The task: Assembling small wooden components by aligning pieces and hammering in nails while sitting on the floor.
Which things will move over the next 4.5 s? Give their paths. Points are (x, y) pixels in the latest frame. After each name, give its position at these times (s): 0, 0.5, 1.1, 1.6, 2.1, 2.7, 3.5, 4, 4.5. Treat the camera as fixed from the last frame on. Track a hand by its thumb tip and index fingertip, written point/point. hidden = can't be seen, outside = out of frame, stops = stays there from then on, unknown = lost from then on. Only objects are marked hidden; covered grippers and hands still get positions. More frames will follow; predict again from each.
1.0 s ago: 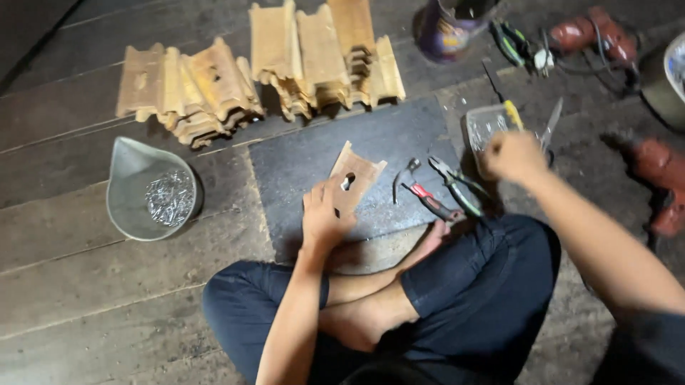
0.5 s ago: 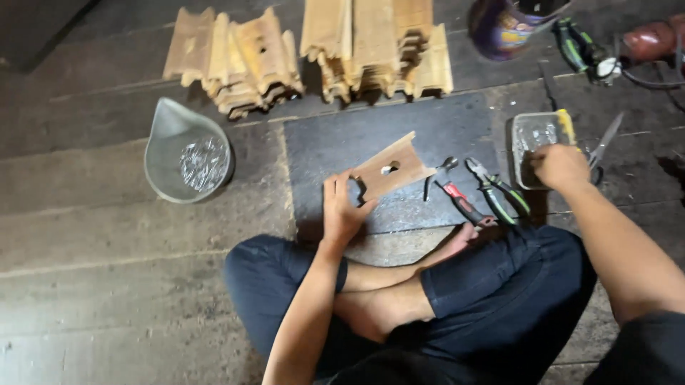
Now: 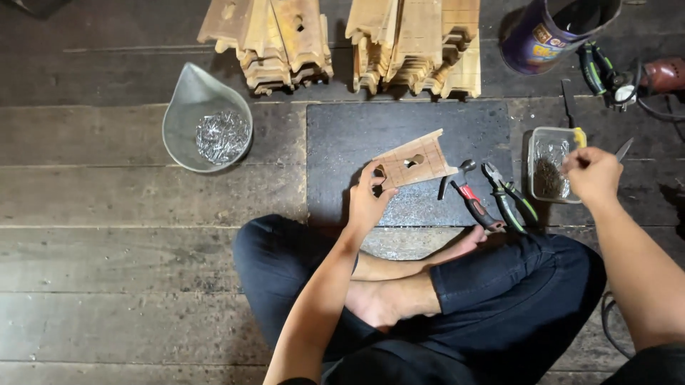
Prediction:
small hammer with red and black handle: (469, 196) (469, 196) (469, 196) (474, 186) (479, 177) (428, 192) (432, 185) (430, 195) (483, 194)
left hand: (396, 191)/(378, 159) (400, 191)/(380, 162) (401, 193)/(381, 162) (398, 191)/(382, 165) (401, 190)/(390, 182) (400, 187)/(392, 187) (400, 187)/(392, 188) (400, 187)/(391, 186) (402, 183)/(387, 173)
right hand: (570, 162)/(562, 163) (402, 183)/(401, 181) (406, 182)/(409, 182) (416, 183)/(419, 167) (481, 191)/(486, 187) (426, 209)/(427, 188) (430, 207)/(430, 188) (427, 214)/(428, 199) (475, 208)/(480, 187)

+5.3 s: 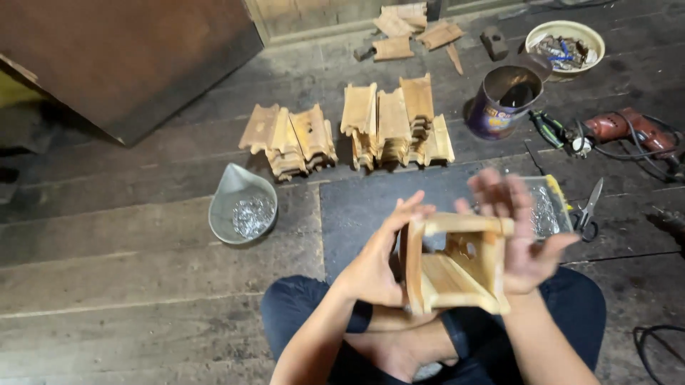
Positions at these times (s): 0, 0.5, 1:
wooden box assembly with keyhole cutout: (457, 262) (443, 321) (254, 282)
left hand: (430, 298)/(420, 218) outside/(411, 250) (203, 285)/(231, 259)
right hand: (581, 238)/(515, 179) (556, 295)/(431, 234) (438, 310)/(425, 304)

